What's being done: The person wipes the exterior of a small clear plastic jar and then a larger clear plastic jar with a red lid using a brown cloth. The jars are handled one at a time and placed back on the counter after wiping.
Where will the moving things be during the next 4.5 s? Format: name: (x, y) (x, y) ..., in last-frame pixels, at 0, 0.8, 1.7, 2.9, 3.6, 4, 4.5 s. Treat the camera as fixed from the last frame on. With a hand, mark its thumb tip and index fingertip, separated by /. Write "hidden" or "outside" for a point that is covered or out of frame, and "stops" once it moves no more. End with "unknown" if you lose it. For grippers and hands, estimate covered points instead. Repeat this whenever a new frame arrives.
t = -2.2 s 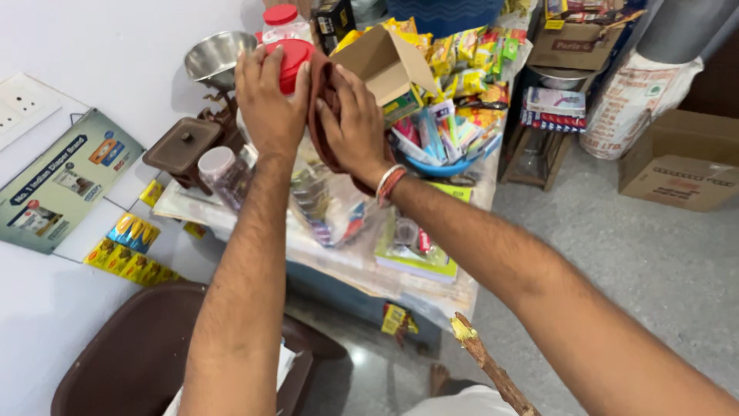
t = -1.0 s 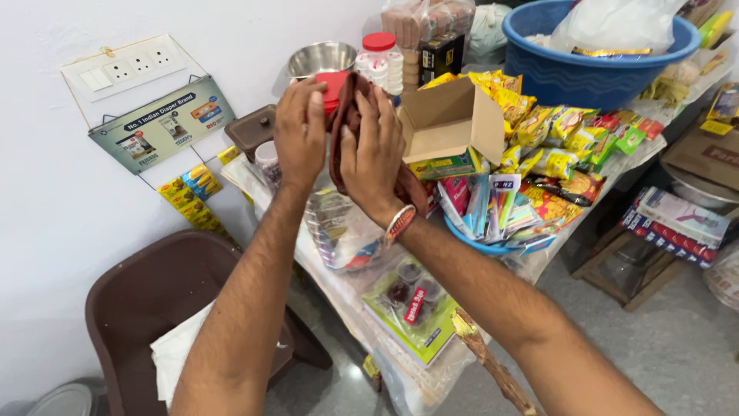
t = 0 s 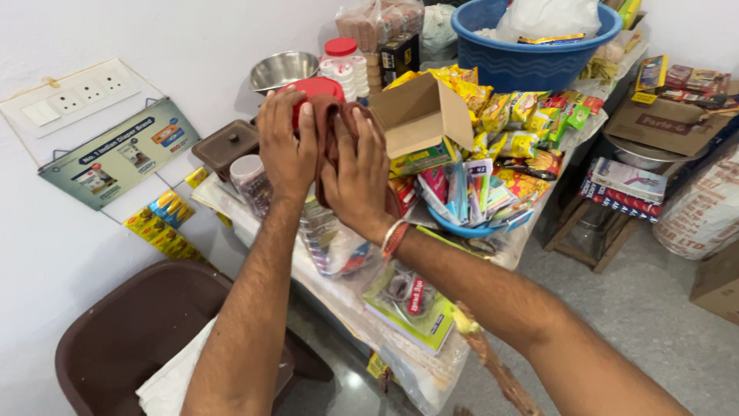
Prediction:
large clear plastic jar with red lid: (328, 191) (336, 166) (339, 175) (324, 175) (312, 177) (308, 168) (308, 179)
brown cloth: (330, 144) (351, 190) (347, 97) (356, 137) (341, 126) (344, 182) (328, 133)
left hand: (308, 109)/(302, 94) (328, 110)/(295, 88) (304, 103)/(301, 92) (338, 101)/(290, 73) (332, 104)/(295, 77) (337, 96)/(299, 79) (331, 95)/(297, 79)
right hand: (329, 154)/(345, 112) (331, 212)/(362, 185) (351, 74)/(342, 71) (358, 125)/(370, 99) (335, 99)/(336, 97) (351, 172)/(363, 154) (342, 125)/(349, 108)

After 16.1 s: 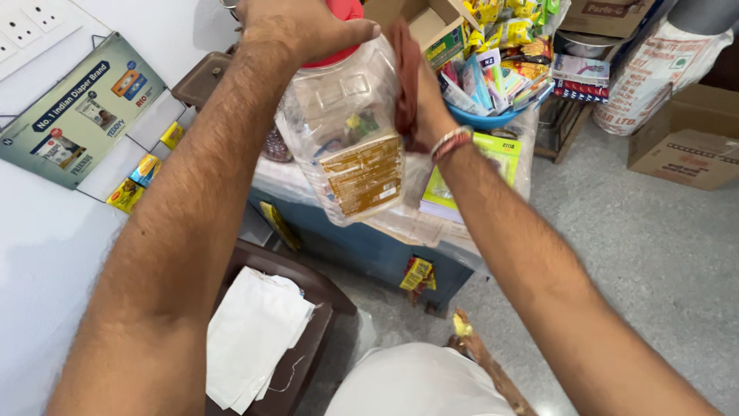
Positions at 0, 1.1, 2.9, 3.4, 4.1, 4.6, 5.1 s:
brown cloth: (405, 81) (394, 92) (385, 231) (382, 92) (361, 158) (374, 88) (368, 66)
right hand: (406, 44)/(388, 39) (400, 43)/(390, 43) (397, 162)/(382, 162) (395, 63)/(395, 56) (374, 127)/(391, 125) (359, 66)/(380, 36) (374, 16)/(372, 13)

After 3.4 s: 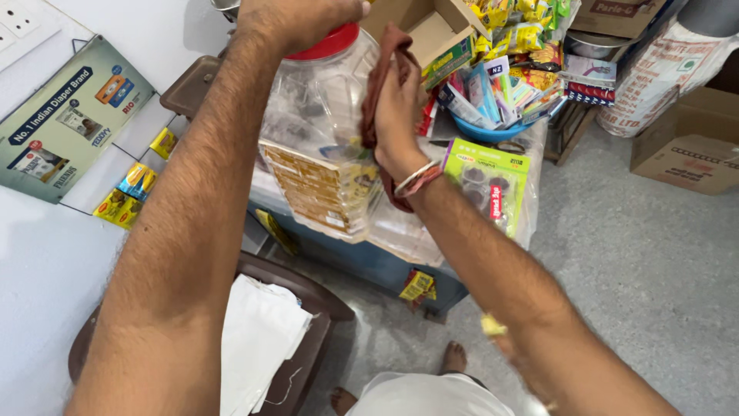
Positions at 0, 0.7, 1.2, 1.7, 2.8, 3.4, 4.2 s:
large clear plastic jar with red lid: hidden (327, 109) (318, 108) (330, 114) (340, 111) (347, 95) (334, 99)
brown cloth: (380, 98) (356, 171) (372, 101) (365, 70) (388, 184) (368, 154) (390, 87)
right hand: (394, 69)/(395, 59) (371, 139)/(388, 135) (356, 76)/(379, 43) (372, 16)/(370, 11) (400, 162)/(400, 154) (392, 125)/(407, 103) (375, 58)/(390, 30)

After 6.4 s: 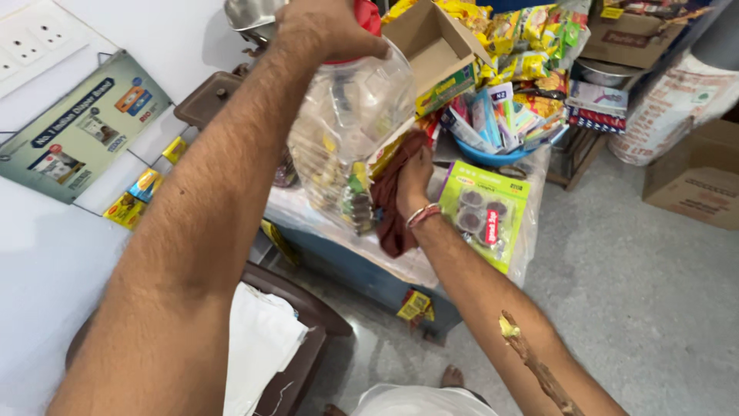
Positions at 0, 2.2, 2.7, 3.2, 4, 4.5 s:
brown cloth: (394, 191) (389, 140) (384, 203) (395, 208) (384, 155) (358, 182)
right hand: (418, 139)/(408, 138) (411, 119)/(424, 90) (404, 181)/(414, 168) (411, 176)/(396, 176) (392, 123)/(419, 102) (348, 154)/(397, 125)

